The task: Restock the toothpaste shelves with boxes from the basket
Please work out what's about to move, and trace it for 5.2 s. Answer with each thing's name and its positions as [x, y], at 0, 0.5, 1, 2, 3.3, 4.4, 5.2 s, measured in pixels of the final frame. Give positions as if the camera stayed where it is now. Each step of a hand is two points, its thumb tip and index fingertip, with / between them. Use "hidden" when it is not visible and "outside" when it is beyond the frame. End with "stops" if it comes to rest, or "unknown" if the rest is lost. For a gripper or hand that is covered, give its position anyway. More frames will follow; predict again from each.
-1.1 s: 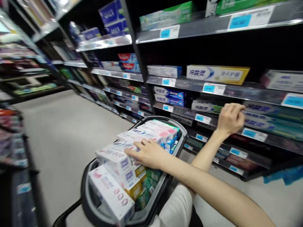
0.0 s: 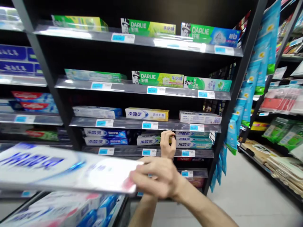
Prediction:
white and pink toothpaste box: [69, 169] [175, 134] [176, 137] [195, 128] stops
left hand: [175, 137]/[176, 136] [138, 128]/[154, 121] [153, 131]/[151, 117] [152, 128]/[155, 111] [162, 127]/[159, 111] [179, 134]/[161, 111] [177, 133]/[160, 111]
right hand: [117, 192]/[115, 190] [202, 144]/[200, 141] [191, 150]/[199, 127] [212, 135]/[231, 116] [214, 134]/[219, 117] [209, 135]/[222, 116] [211, 134]/[221, 116]

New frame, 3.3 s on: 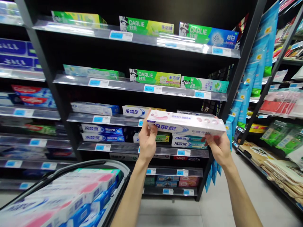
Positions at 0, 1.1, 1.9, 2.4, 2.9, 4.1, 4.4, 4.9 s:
left hand: [154, 125]/[152, 110] [171, 133]/[154, 110] [169, 132]/[153, 109] [167, 130]/[153, 109] [163, 128]/[150, 109] stops
right hand: [206, 134]/[213, 118] [201, 136]/[215, 117] [203, 135]/[215, 117] [203, 135]/[216, 116] [205, 135]/[229, 116] [208, 133]/[223, 115] [208, 132]/[221, 114] [206, 131]/[215, 117]

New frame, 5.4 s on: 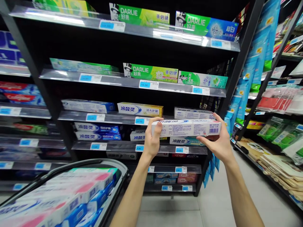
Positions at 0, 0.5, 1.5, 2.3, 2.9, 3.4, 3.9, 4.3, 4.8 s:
left hand: [159, 122]/[163, 121] [167, 135]/[161, 122] [174, 138]/[163, 123] [174, 138]/[163, 122] [172, 137]/[156, 111] [167, 137]/[157, 111] [170, 138]/[157, 112] [173, 139]/[156, 112] [173, 138]/[157, 111]
right hand: [198, 135]/[212, 114] [205, 135]/[210, 124] [198, 139]/[213, 125] [196, 139]/[210, 124] [201, 135]/[212, 117] [198, 142]/[212, 120] [195, 139]/[207, 123] stops

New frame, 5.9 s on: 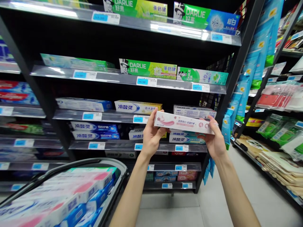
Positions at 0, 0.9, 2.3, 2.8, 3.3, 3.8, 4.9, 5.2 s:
white and pink toothpaste box: [184, 123] [185, 125] [201, 130] [200, 132] [191, 118] [185, 101] [183, 102] [183, 103]
left hand: [165, 128]/[158, 109] [159, 121]/[162, 118] [181, 134]/[183, 126] [181, 136]/[183, 126] [179, 126]/[170, 115] [175, 107]/[169, 95] unknown
right hand: [211, 121]/[208, 116] [204, 123]/[205, 122] [214, 139]/[219, 128] [218, 127]/[215, 128] [225, 122]/[220, 119] [219, 125]/[214, 124] [219, 128]/[212, 129] [218, 129]/[212, 129]

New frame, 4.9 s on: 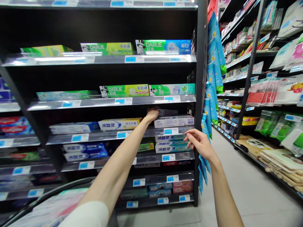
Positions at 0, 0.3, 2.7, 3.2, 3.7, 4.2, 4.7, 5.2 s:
white and pink toothpaste box: hidden hidden [67, 200] [98, 183] [123, 161] [151, 137] [148, 138] [149, 137]
right hand: [187, 134]/[185, 135] [186, 135]/[184, 135] [87, 205]/[90, 192] [108, 175]/[116, 166] unknown

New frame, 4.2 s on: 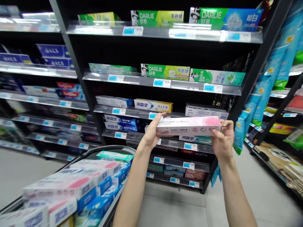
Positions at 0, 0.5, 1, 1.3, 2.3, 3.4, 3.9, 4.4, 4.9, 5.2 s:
white and pink toothpaste box: [189, 125] [188, 126] [190, 126] [196, 126] [182, 125] [202, 124] [204, 129] [206, 126] stops
left hand: [159, 112]/[164, 113] [153, 114]/[166, 117] [155, 115]/[166, 116] [170, 122]/[170, 113] [181, 132]/[175, 114] [195, 140]/[196, 120] [196, 144]/[202, 125] [190, 132]/[189, 115] [185, 125]/[181, 111] [186, 125]/[181, 112]
right hand: [213, 128]/[222, 123] [198, 131]/[213, 115] [200, 132]/[216, 115] [205, 133]/[223, 118] [206, 133]/[205, 120] [188, 145]/[189, 134] [196, 131]/[197, 128] [216, 120]/[210, 119] [206, 122]/[205, 120] [206, 123]/[204, 120]

